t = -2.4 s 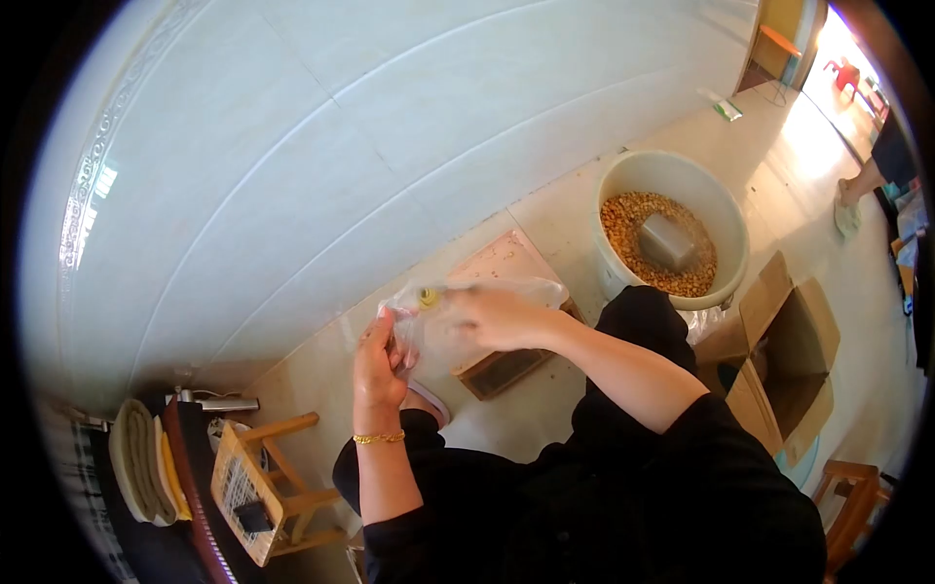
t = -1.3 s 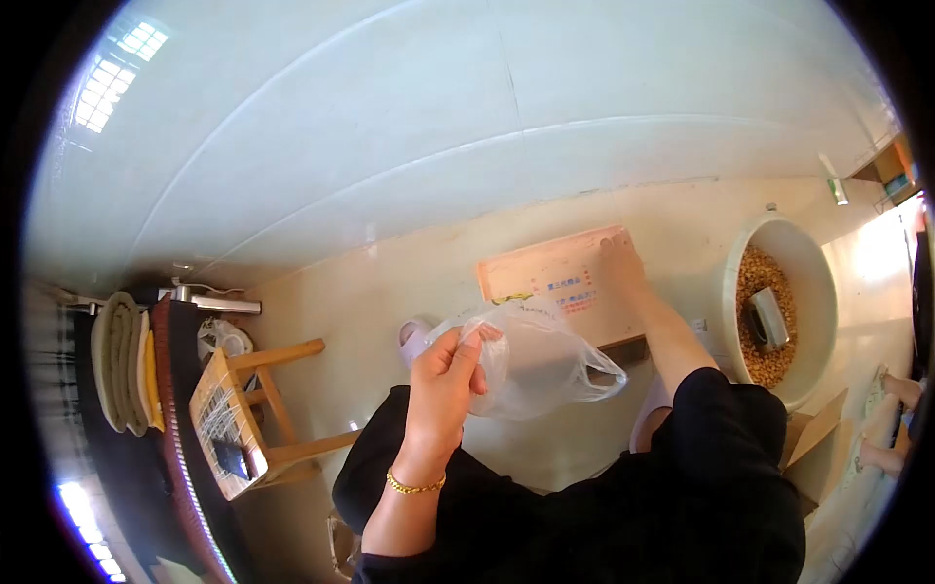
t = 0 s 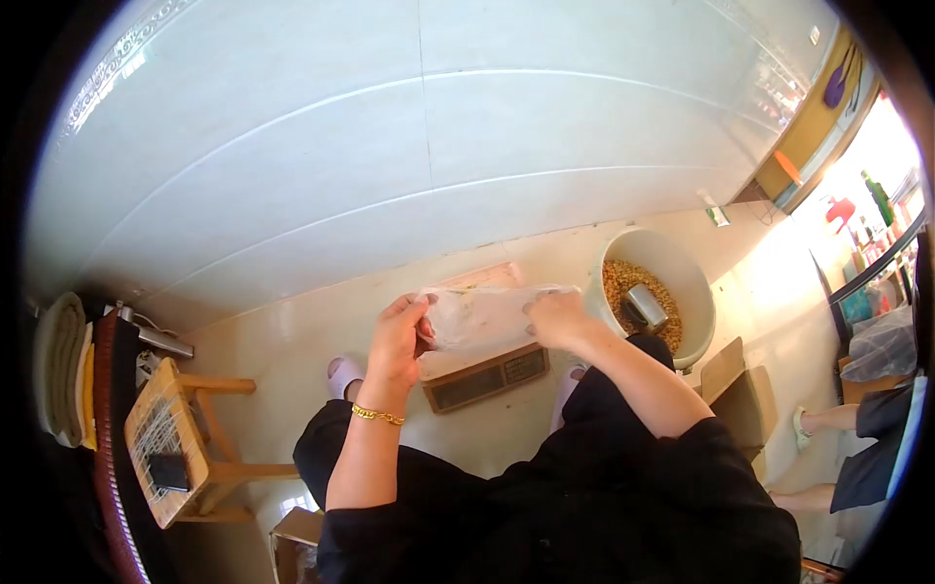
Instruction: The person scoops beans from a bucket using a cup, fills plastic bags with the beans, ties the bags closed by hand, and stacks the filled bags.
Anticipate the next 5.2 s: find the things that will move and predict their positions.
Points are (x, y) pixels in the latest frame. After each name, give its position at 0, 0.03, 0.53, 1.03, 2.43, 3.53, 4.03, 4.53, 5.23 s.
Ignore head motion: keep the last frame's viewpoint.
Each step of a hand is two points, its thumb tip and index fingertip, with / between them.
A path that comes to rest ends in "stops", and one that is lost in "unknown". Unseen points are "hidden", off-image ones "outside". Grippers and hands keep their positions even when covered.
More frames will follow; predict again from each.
clear plastic bag: (482, 318) (483, 318) (479, 322) (508, 296) (513, 312) (499, 291) (494, 292) (490, 316) (468, 324)
metal cup with handle: (644, 307) (644, 307) (644, 307) (647, 307) (630, 325) (644, 316) (661, 293) (566, 274) (487, 306)
left hand: (421, 296)/(434, 303) (424, 297)/(435, 306) (424, 292)/(436, 306) (467, 282)/(474, 294) (468, 286)/(476, 300) (464, 290)/(473, 302) (454, 285)/(461, 299) (445, 281)/(458, 293) (441, 328)/(439, 312)
right hand: (529, 332)/(530, 318) (535, 329)/(535, 315) (631, 268)/(631, 265) (632, 301)/(649, 313) (626, 326)/(635, 329) (658, 308)/(654, 317) (682, 299)/(677, 313) (617, 268)/(616, 285) (495, 306)/(505, 304)

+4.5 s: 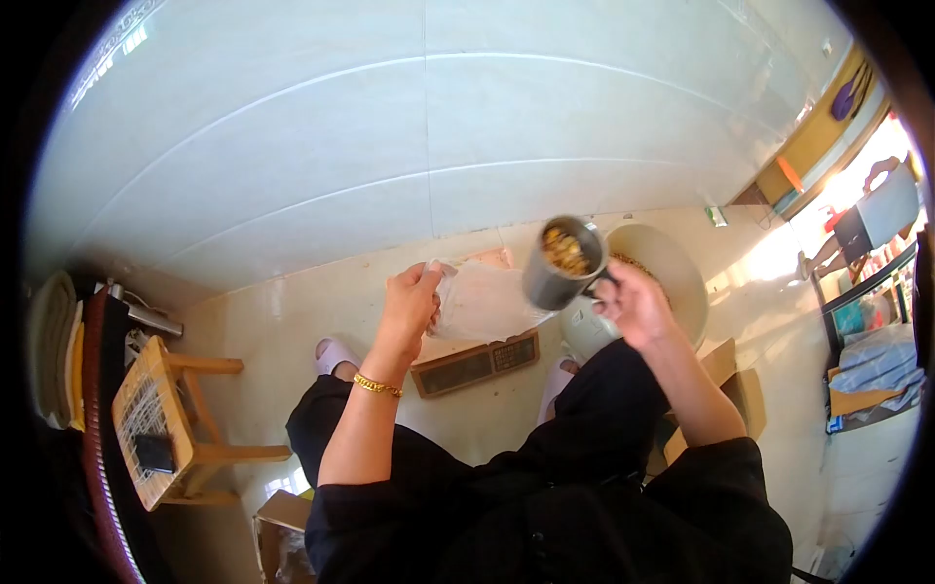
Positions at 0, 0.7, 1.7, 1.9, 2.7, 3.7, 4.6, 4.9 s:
clear plastic bag: (482, 302) (454, 310) (456, 314) (458, 316) (478, 303) (481, 304) (459, 324) (446, 314)
metal cup with handle: (562, 263) (475, 293) (488, 282) (479, 284) (657, 283) (639, 308) (473, 280) (474, 322)
left hand: (438, 264)/(450, 277) (432, 312)/(431, 296) (446, 306)/(450, 310) (447, 310)/(450, 314) (459, 313)/(460, 317) (453, 316)/(457, 315) (449, 314)/(451, 318) (439, 304)/(445, 307)
right hand: (615, 259)/(614, 277) (487, 291)/(498, 290) (485, 303)/(491, 300) (488, 276)/(497, 278) (662, 274)/(668, 280) (664, 300)/(663, 311) (508, 257)/(510, 270) (481, 308)/(490, 318)

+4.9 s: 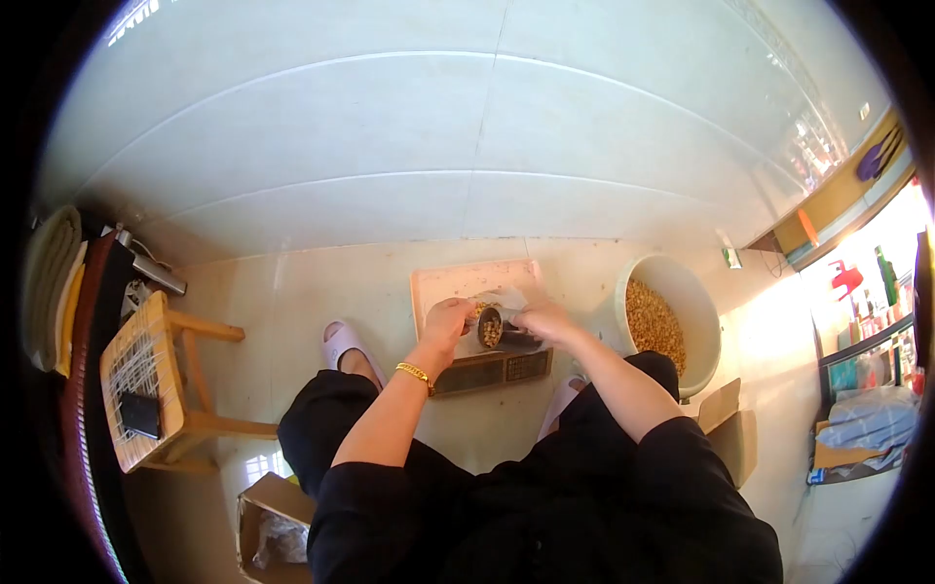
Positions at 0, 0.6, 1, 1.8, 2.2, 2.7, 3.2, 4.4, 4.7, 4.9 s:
clear plastic bag: (482, 317) (490, 324) (484, 327) (486, 317) (497, 302) (493, 304) (483, 306) stops
metal cup with handle: (505, 328) (512, 297) (502, 283) (533, 277) (678, 266) (649, 338) (682, 338) (527, 241) stops
left hand: (473, 305)/(478, 309) (489, 307)/(491, 312) (483, 307)/(484, 309) (471, 320)/(471, 319) (463, 287)/(475, 282) (471, 300)/(470, 295) (465, 286)/(457, 271) (532, 384)/(529, 374) (528, 383)/(527, 371) unknown
right hand: (513, 316)/(519, 327) (497, 318)/(508, 317) (496, 319)/(503, 313) (558, 265)/(557, 285) (701, 267)/(692, 281) (637, 343)/(647, 342) (700, 334)/(697, 344) (527, 267)/(536, 263) stops

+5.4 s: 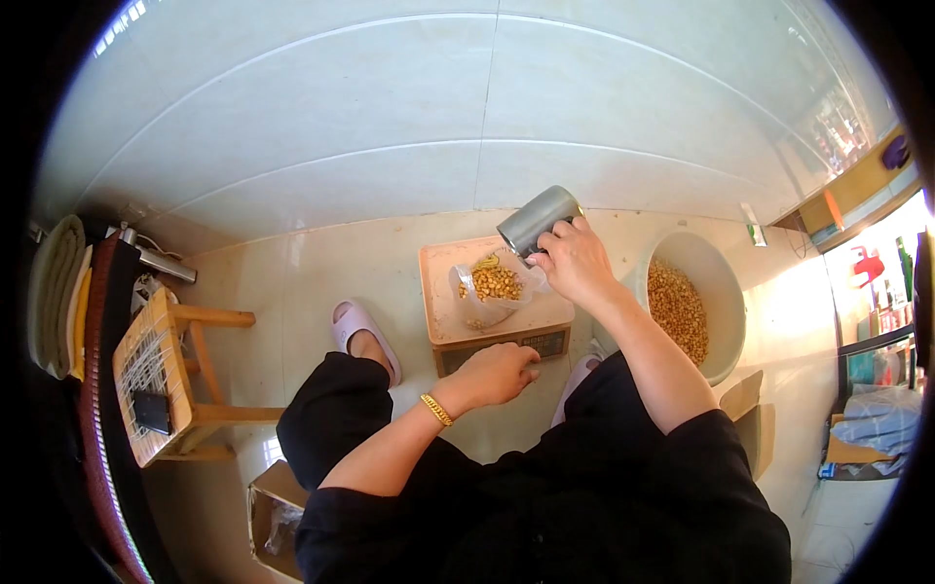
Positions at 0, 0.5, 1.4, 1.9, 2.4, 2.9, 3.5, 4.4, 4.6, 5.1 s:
clear plastic bag: (491, 288) (491, 288) (491, 288) (491, 288) (491, 288) (491, 288) (491, 288) (498, 282) stops
metal cup with handle: (536, 220) (534, 222) (533, 224) (534, 225) (540, 223) (579, 212) (671, 290) (674, 315) stops
right hand: (538, 258)/(547, 250) (534, 259)/(543, 252) (532, 262)/(542, 252) (535, 258)/(545, 251) (537, 252)/(546, 246) (597, 216)/(601, 225) (687, 261)/(681, 269) (531, 240)/(532, 249) (544, 225)/(545, 234) (523, 245)/(527, 251)

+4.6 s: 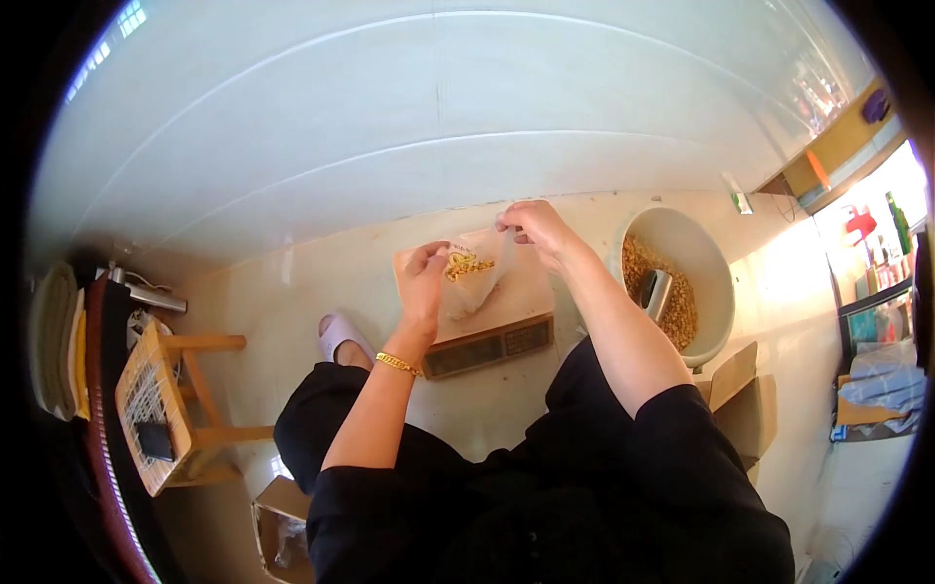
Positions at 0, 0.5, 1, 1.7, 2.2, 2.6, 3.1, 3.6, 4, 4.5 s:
clear plastic bag: (472, 274) (473, 279) (464, 290) (455, 335) (467, 305) (486, 307) (484, 307) (488, 300) (488, 302) (479, 303)
left hand: (447, 254)/(449, 247) (448, 298)/(438, 283) (444, 270)/(452, 246) (440, 299)/(446, 279) (444, 301)/(444, 279) (475, 293)/(478, 277) (470, 300)/(471, 297) (471, 282)/(469, 268) (480, 288)/(479, 287) (470, 268)/(471, 275)
right hand: (502, 218)/(503, 227) (484, 240)/(489, 246) (461, 244)/(444, 225) (429, 295)/(439, 313) (459, 275)/(467, 286) (486, 291)/(484, 292) (476, 296)/(483, 304) (491, 263)/(486, 272) (497, 284)/(493, 279) (485, 284)/(484, 283)

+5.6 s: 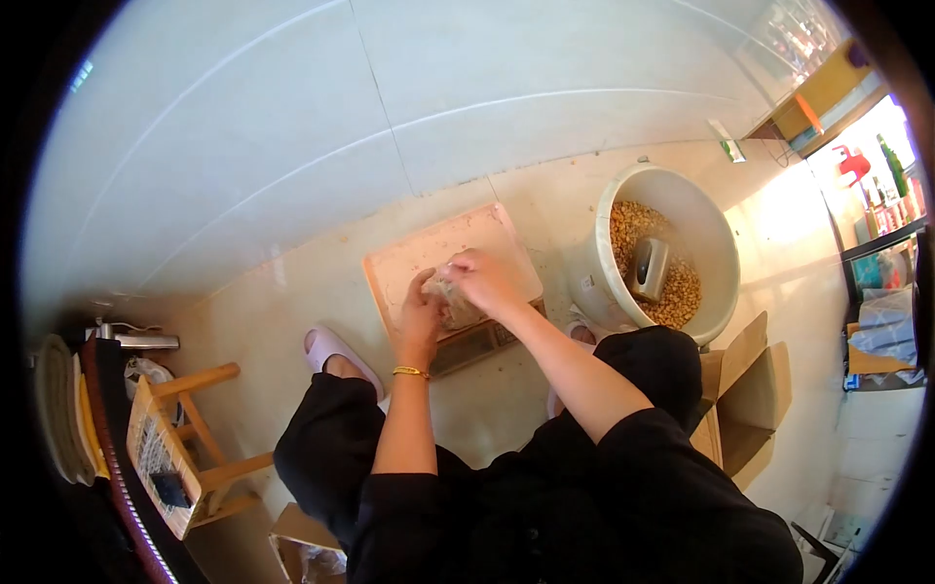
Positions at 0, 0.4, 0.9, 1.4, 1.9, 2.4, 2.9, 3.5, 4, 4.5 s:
left hand: (437, 290)/(441, 287) (434, 295)/(442, 290) (409, 301)/(409, 291) (405, 295)/(406, 285) (439, 278)/(447, 271) (436, 283)/(441, 282) (444, 291)/(441, 295) (447, 290)/(446, 288) (447, 302)/(444, 290) (446, 301)/(449, 289)
right hand: (447, 268)/(452, 276) (463, 301)/(451, 285) (477, 305)/(479, 294) (441, 281)/(445, 288) (443, 305)/(442, 304) (443, 288)/(437, 288) (445, 283)/(448, 281) (454, 297)/(449, 290) stops

